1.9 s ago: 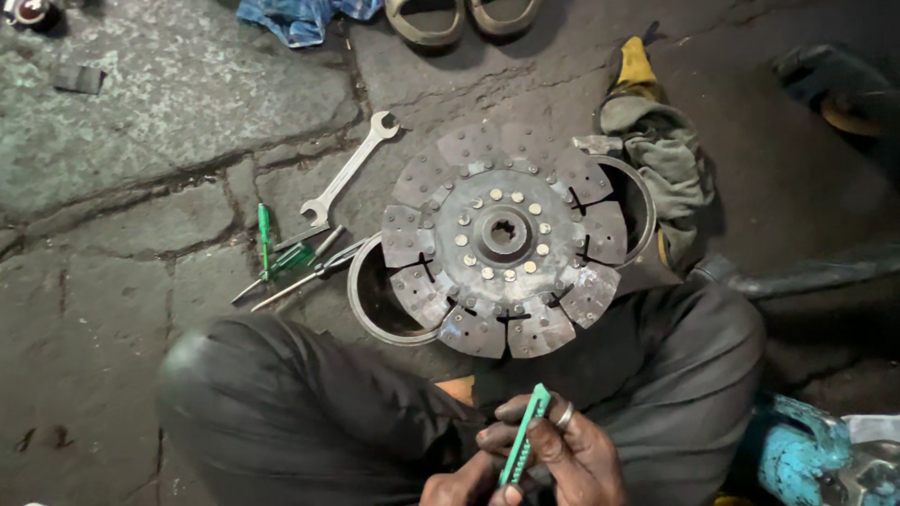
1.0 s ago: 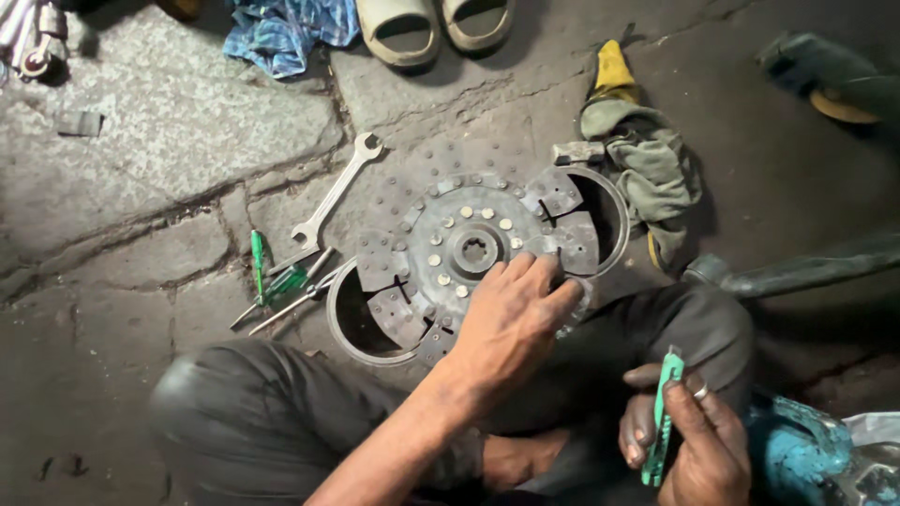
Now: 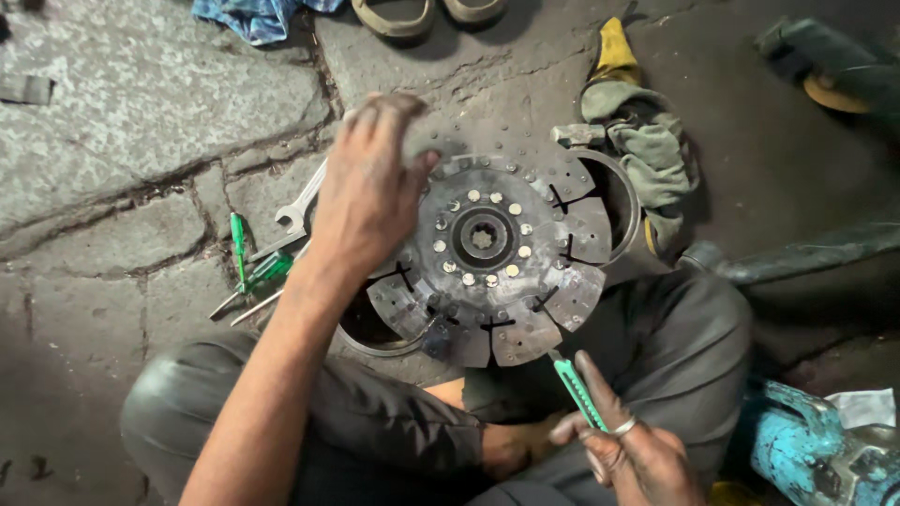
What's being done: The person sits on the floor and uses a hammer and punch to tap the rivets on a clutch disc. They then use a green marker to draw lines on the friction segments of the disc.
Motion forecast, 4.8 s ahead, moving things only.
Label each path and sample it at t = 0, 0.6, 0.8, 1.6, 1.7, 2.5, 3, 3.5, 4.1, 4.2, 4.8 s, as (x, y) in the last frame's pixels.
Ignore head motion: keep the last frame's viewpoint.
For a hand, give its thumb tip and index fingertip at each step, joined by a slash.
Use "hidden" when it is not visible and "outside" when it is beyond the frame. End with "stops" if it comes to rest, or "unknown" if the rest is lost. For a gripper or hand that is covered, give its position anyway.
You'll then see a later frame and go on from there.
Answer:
clutch disc: (482, 239) (505, 235) (501, 237) (500, 233) (502, 233) (502, 235) stops
green utility knife: (581, 398) (567, 381) (562, 365) hidden hidden hidden hidden hidden hidden (519, 334) (515, 345)
left hand: (435, 154)/(418, 113) (425, 163)/(405, 157) stops
right hand: (587, 441)/(583, 363) (571, 404)/(570, 356) (564, 388)/(564, 332) (559, 372)/(546, 322) (556, 370)/(544, 320) (552, 368)/(532, 305) (540, 363)/(523, 293) (538, 352)/(525, 291) (526, 343)/(514, 293) (524, 349)/(512, 297) (517, 353)/(507, 302)

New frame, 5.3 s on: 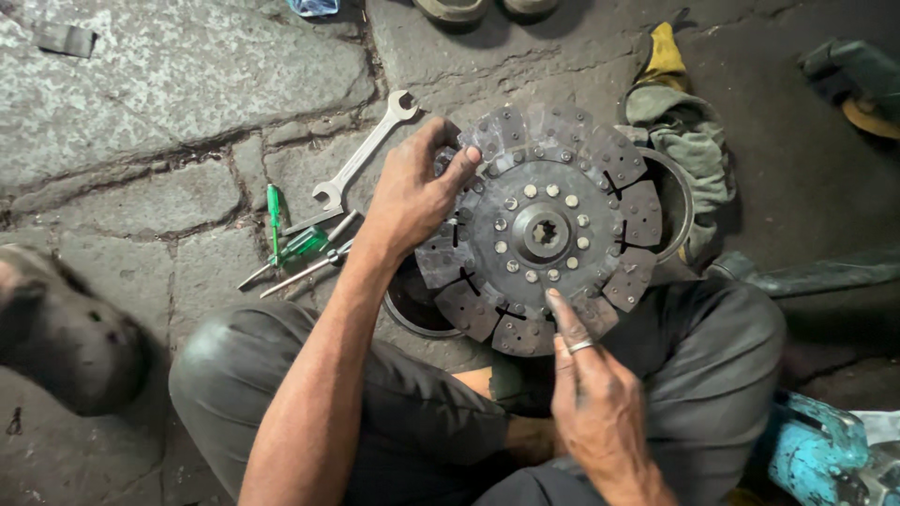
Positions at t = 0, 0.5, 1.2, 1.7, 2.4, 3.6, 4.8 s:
green utility knife: (558, 330) (556, 329) (552, 332) (571, 328) (595, 323) (581, 334) (598, 332)
right hand: (551, 345)/(549, 293) (548, 345)/(547, 293) (547, 347)/(551, 293) (551, 354)/(551, 302) (590, 366)/(559, 294) (583, 355)/(569, 293) (597, 347)/(580, 298)

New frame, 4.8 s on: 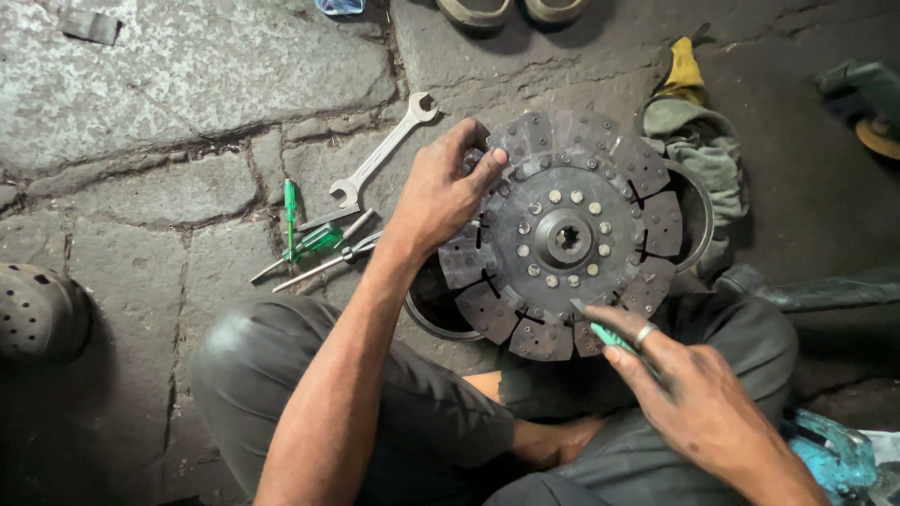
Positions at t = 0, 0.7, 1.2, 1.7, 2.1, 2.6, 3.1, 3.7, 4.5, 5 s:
green utility knife: (615, 342) (637, 379) (615, 334) (597, 329) (595, 330) (596, 312) (596, 320) (594, 307) (593, 311) (588, 320)
left hand: (505, 156)/(483, 147) (508, 154)/(484, 147) (510, 154)/(488, 143) (508, 155)/(487, 145) (508, 149)/(488, 139) (511, 147)/(488, 137) (510, 146)/(488, 133) (511, 147)/(492, 133) stops
right hand: (614, 356)/(597, 307) (655, 400)/(627, 325) (605, 350)/(599, 298) (604, 348)/(587, 294) (601, 348)/(585, 296) (609, 336)/(592, 291) (604, 332)/(587, 285) (606, 336)/(593, 288) (600, 336)/(587, 292) (600, 337)/(584, 293)

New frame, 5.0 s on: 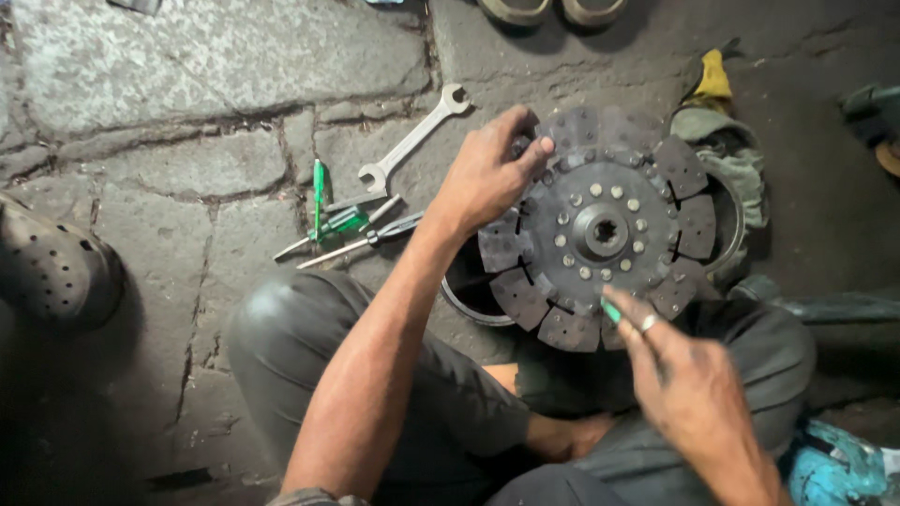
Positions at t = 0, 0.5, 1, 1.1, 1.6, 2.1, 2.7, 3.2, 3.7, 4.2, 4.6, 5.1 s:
green utility knife: (615, 315) (611, 329) (604, 327) (606, 307) (603, 314) (600, 324) (596, 325) (598, 322) (597, 319) (598, 321) (601, 324) (604, 327)
right hand: (625, 333)/(611, 288) (622, 335)/(609, 290) (616, 333)/(604, 287) (615, 330)/(602, 287) (614, 332)/(603, 290) (611, 338)/(600, 294) (601, 352)/(594, 301) (599, 340)/(597, 300) (596, 337)/(597, 303) (597, 339)/(598, 306) (601, 339)/(605, 307) (603, 338)/(607, 305)

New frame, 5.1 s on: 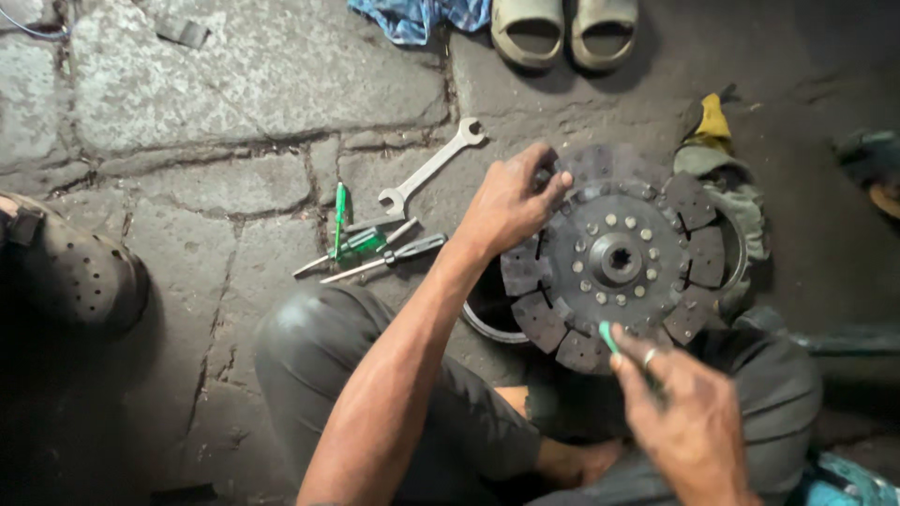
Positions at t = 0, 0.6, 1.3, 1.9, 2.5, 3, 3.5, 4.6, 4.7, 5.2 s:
green utility knife: (616, 346) (623, 331) (625, 341) (622, 333) (623, 355) (630, 353) (635, 348) (646, 360) (653, 333) (650, 341)
right hand: (615, 356)/(618, 325) (624, 360)/(624, 328) (621, 354)/(626, 324) (622, 353)/(624, 324) (628, 358)/(627, 327) (636, 360)/(639, 331) (642, 365)/(642, 333) (650, 356)/(654, 322) stops

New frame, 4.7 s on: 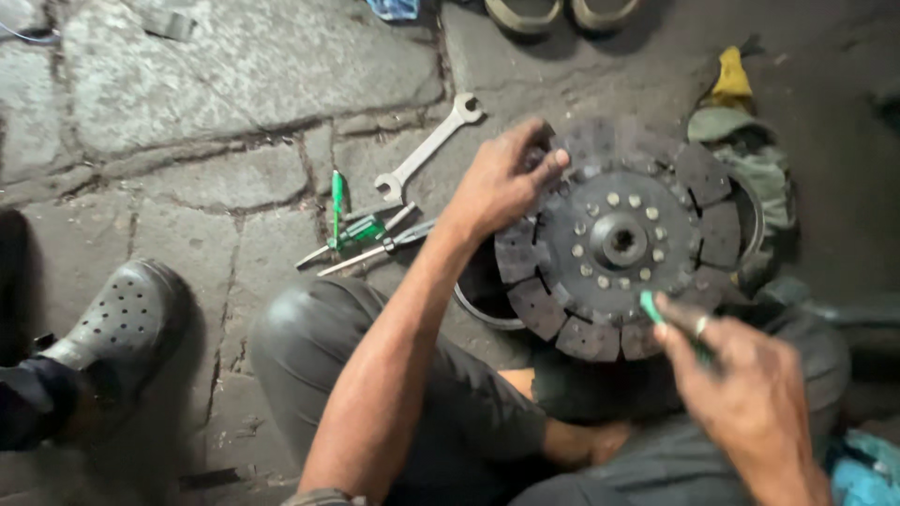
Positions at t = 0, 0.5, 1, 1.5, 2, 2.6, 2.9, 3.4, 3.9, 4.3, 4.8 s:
green utility knife: (658, 316) (656, 324) (657, 318) (665, 310) (673, 310) (668, 315) (678, 307) (679, 311) (677, 313) (685, 288) (668, 323)
right hand: (656, 340)/(660, 308) (657, 338)/(662, 308) (655, 334)/(659, 307) (656, 330)/(662, 301) (667, 323)/(674, 295) (671, 312)/(676, 286) (673, 310)/(682, 284) (684, 318)/(690, 292) (682, 313)/(696, 292) (684, 315)/(693, 291) (670, 306)/(680, 279)

